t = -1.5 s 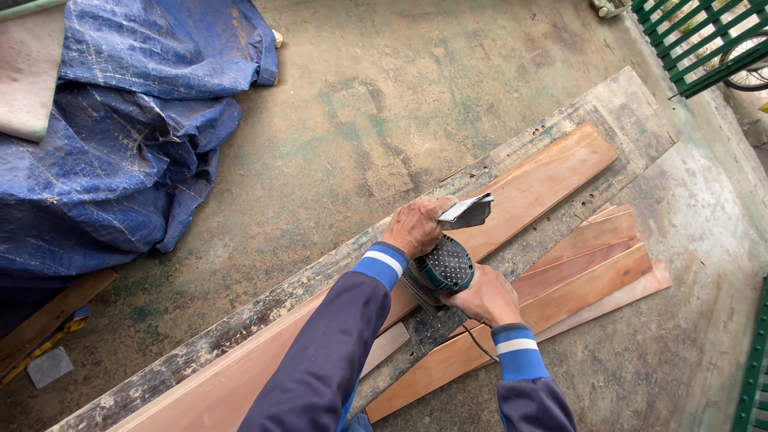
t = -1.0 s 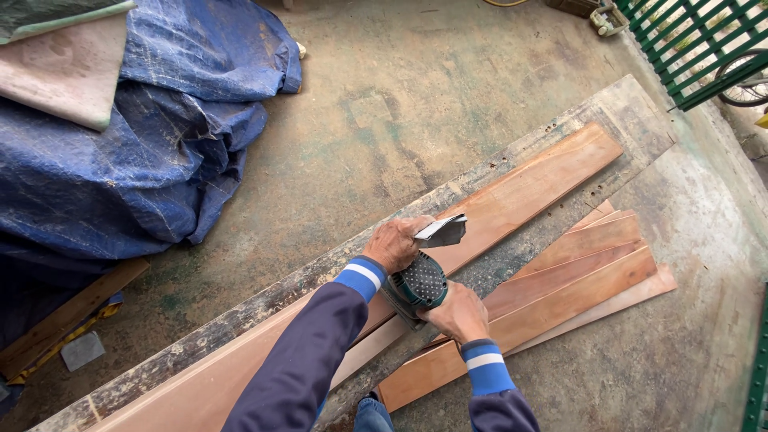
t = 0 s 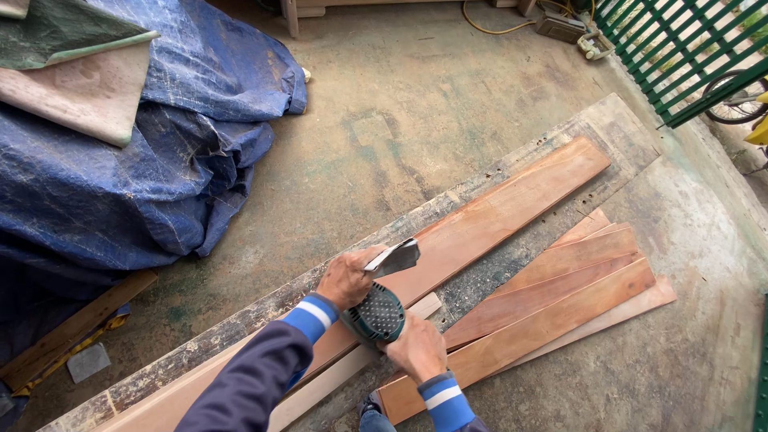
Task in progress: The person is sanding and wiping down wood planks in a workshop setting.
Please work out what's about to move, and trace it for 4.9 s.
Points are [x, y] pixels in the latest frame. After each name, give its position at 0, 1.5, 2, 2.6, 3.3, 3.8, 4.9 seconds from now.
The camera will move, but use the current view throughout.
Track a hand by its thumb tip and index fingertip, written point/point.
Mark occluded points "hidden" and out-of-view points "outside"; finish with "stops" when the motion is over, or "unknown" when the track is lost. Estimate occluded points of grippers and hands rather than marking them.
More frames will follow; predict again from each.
teal electric sander: [376, 314] [309, 364] [282, 375] [452, 259] [521, 229] stops
larger folded gray sandpaper: [394, 258] [318, 305] [217, 324] [237, 406] [344, 373] [335, 396] [250, 393]
left hand: [373, 263]/[387, 247] [305, 312]/[311, 296] [207, 344]/[206, 328] [230, 423]/[224, 410] [341, 384]/[343, 369] [304, 400]/[336, 388] [264, 419]/[264, 380]
right hand: [380, 340]/[395, 326] [331, 388]/[342, 368] [329, 402]/[330, 385] [469, 286]/[483, 266] [448, 302]/[457, 264] [365, 398]/[349, 372] [352, 339]/[343, 321]

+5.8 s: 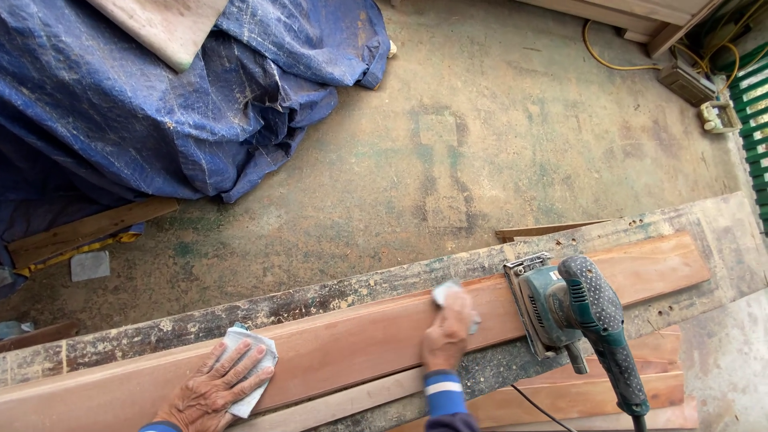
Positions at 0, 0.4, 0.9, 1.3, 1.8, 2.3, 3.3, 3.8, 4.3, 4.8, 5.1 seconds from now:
larger folded gray sandpaper: [250, 367] [247, 371] [247, 371] [260, 367] [375, 357] [403, 349] [435, 337] [435, 340] [440, 342] [425, 339] [357, 364]
smaller folded gray sandpaper: [455, 307] [476, 322] [465, 350] [405, 355] [491, 308] stops
left hand: [251, 398]/[271, 368] [248, 400]/[270, 369] [250, 401]/[270, 367] [266, 396]/[291, 362] [362, 382]/[398, 363] [391, 374]/[422, 354] [425, 367]/[450, 340] [423, 367]/[450, 343] [426, 374]/[454, 345] [417, 373]/[441, 340] [363, 396]/[389, 361]
right hand: [436, 312]/[441, 290] [458, 333]/[458, 313] [452, 364]/[451, 341] [409, 368]/[402, 348] [489, 320]/[487, 300] stops

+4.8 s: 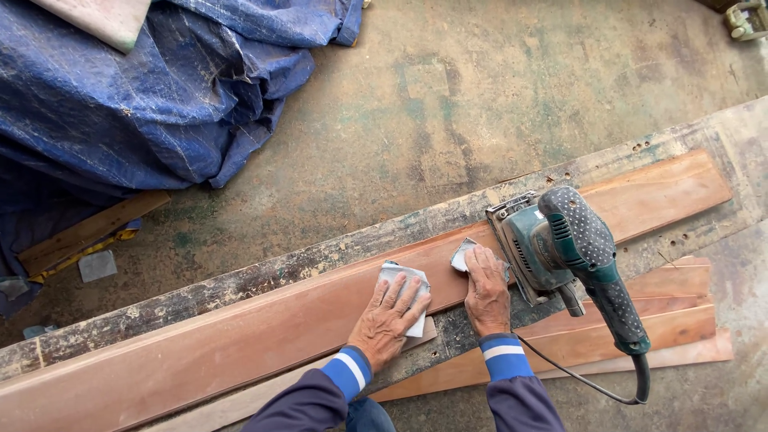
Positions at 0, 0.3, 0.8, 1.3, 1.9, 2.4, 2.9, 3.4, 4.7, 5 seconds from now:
larger folded gray sandpaper: [404, 296] [336, 327] [340, 323] [342, 310] [214, 341] [214, 335] [218, 337] [211, 338] [349, 320] [413, 294]
smaller folded gray sandpaper: [474, 259] [476, 256] [476, 257] [476, 257] [405, 305] [381, 317] [376, 315] [371, 279] [483, 245] [486, 245]
left hand: [399, 331]/[421, 296] [345, 357]/[368, 321] [342, 346]/[370, 317] [332, 332]/[361, 311] [212, 367]/[233, 338] [213, 361]/[233, 332] [215, 364]/[233, 332] [212, 364]/[224, 341] [342, 346]/[371, 319] [393, 326]/[422, 299]
right hand: [471, 270]/[468, 251] [471, 269]/[468, 250] [472, 268]/[470, 249] [472, 269]/[469, 250] [389, 318]/[393, 298] [365, 327]/[370, 308] [371, 327]/[371, 308] [371, 292]/[366, 273] [478, 256]/[477, 237] [480, 257]/[480, 238]

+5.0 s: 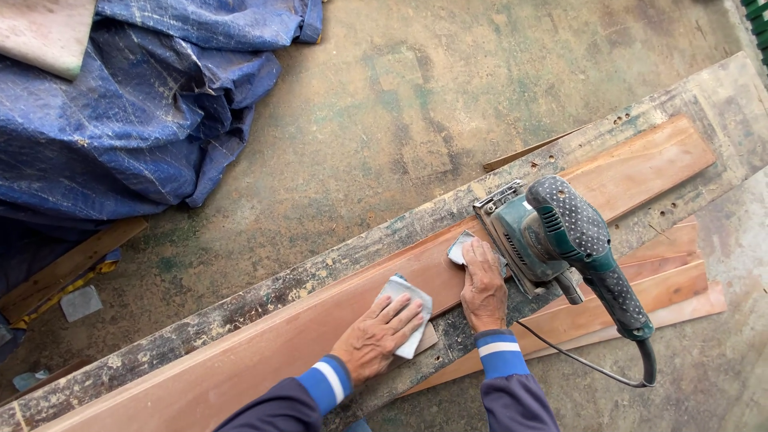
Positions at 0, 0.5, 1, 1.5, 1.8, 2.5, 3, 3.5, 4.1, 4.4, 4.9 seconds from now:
larger folded gray sandpaper: [406, 314] [408, 319] [384, 333] outside outside outside outside [197, 391] [258, 366] [360, 331] [362, 332]
smaller folded gray sandpaper: [472, 253] [470, 257] [466, 257] [339, 343] [281, 384] [331, 327] [324, 302] [363, 308] [442, 273] stops
left hand: [389, 350]/[415, 318] [398, 349]/[420, 320] [375, 359]/[395, 331] outside outside outside outside [192, 416]/[210, 388] [252, 397]/[279, 362] [347, 365]/[367, 333] [351, 359]/[372, 329]
right hand: [467, 267]/[465, 248] [466, 267]/[463, 248] [463, 268]/[460, 249] [341, 353]/[338, 328] [287, 396]/[273, 377] [316, 338]/[320, 319] [312, 315]/[311, 295] [360, 322]/[355, 299] [440, 286]/[436, 264] stops

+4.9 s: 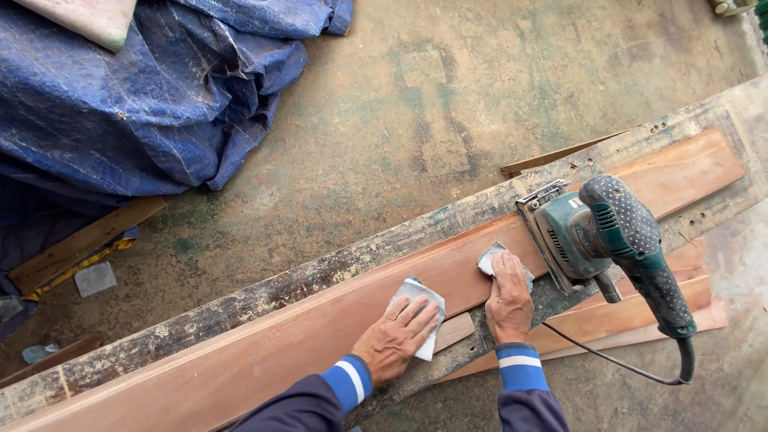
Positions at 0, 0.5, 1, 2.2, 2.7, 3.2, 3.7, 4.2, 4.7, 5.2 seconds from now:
larger folded gray sandpaper: [419, 317] [438, 309] [420, 318] [441, 313] [453, 302] [451, 306] [433, 313] [385, 336] [167, 406] outside
smaller folded gray sandpaper: [500, 264] [503, 262] [504, 261] [505, 260] [503, 259] [503, 261] [503, 261] [502, 260] [479, 273] [341, 320]
left hand: [407, 342]/[430, 315] [432, 333]/[453, 307] [413, 343]/[435, 316] [429, 342]/[450, 314] [446, 328]/[466, 301] [443, 332]/[465, 306] [425, 338]/[445, 313] [379, 358]/[401, 331] [175, 430]/[189, 409] outside
right hand: [496, 276]/[495, 256] [498, 274]/[498, 254] [499, 273]/[498, 253] [499, 271]/[498, 253] [498, 271]/[498, 252] [499, 272]/[497, 253] [497, 271]/[497, 253] [497, 271]/[496, 252] [464, 282]/[464, 263] [322, 332]/[316, 312]

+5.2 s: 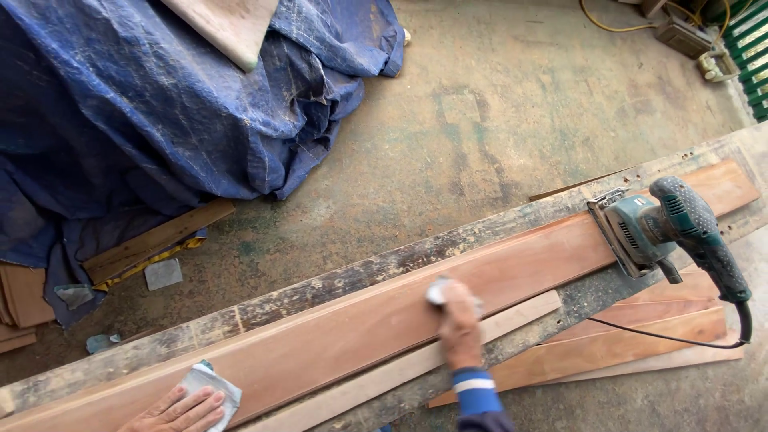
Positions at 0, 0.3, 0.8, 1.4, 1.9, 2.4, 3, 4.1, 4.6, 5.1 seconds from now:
larger folded gray sandpaper: [211, 394] [224, 405] [230, 406] [233, 407] [232, 402] [384, 335] [461, 296] [388, 308] [236, 388] outside
smaller folded gray sandpaper: [450, 295] [324, 329] [383, 311] [331, 366] [346, 366] [464, 300] [513, 273] [514, 272] [497, 277] [189, 399]
left hand: [197, 430]/[220, 407] outside/[236, 406] outside/[242, 408] outside/[244, 407] [215, 429]/[245, 400] [368, 362]/[388, 338] [451, 320]/[464, 296] [382, 336]/[397, 303] [231, 411]/[248, 377] outside/[95, 428]
right hand: [433, 305]/[427, 288] [333, 345]/[328, 316] [374, 322]/[377, 299] [337, 375]/[332, 352] [350, 375]/[347, 355] [466, 316]/[462, 298] [513, 286]/[510, 267] [516, 287]/[512, 268] [499, 288]/[497, 275] [203, 409]/[176, 390]

